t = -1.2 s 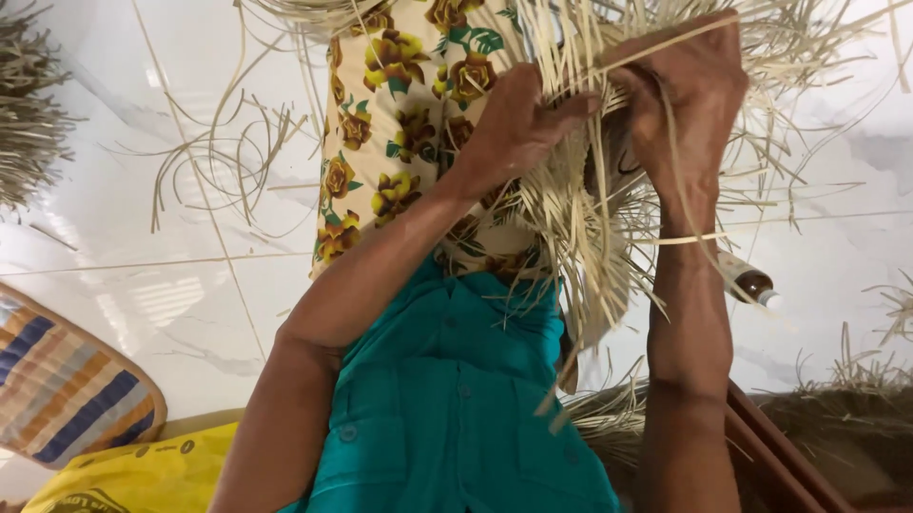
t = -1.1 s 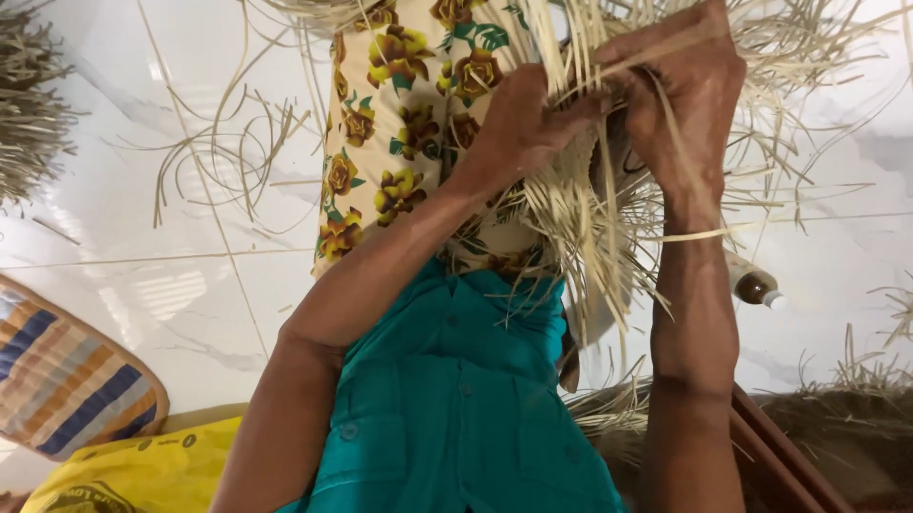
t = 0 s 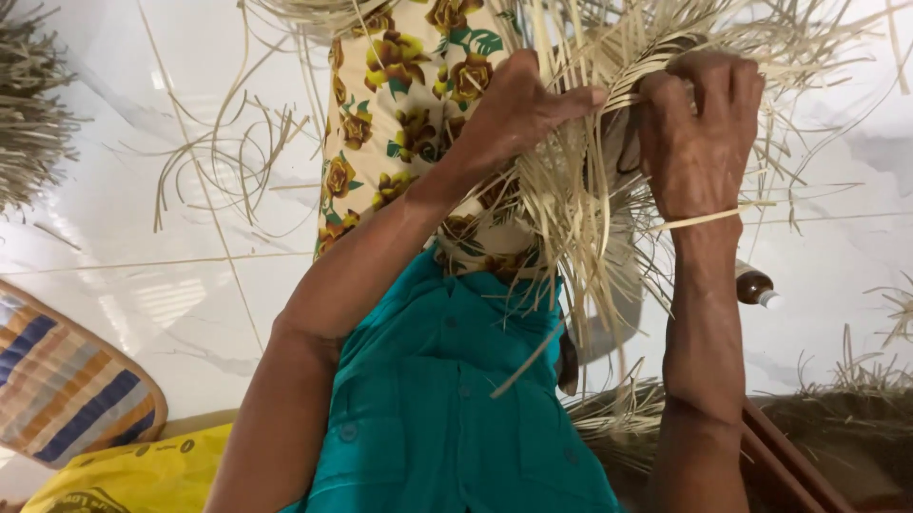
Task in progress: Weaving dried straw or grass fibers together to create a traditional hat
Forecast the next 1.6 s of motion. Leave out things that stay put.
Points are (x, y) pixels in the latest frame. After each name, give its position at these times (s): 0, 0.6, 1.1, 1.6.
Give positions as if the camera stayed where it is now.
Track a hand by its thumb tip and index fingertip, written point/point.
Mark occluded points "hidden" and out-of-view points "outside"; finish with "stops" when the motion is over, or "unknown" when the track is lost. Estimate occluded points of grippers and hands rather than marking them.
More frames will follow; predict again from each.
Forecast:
left hand: (595, 96)/(535, 96) (599, 93)/(543, 91) (601, 91)/(549, 96) (606, 89)/(560, 106)
right hand: (638, 84)/(643, 88) (625, 78)/(628, 80) (639, 64)/(637, 71) unknown

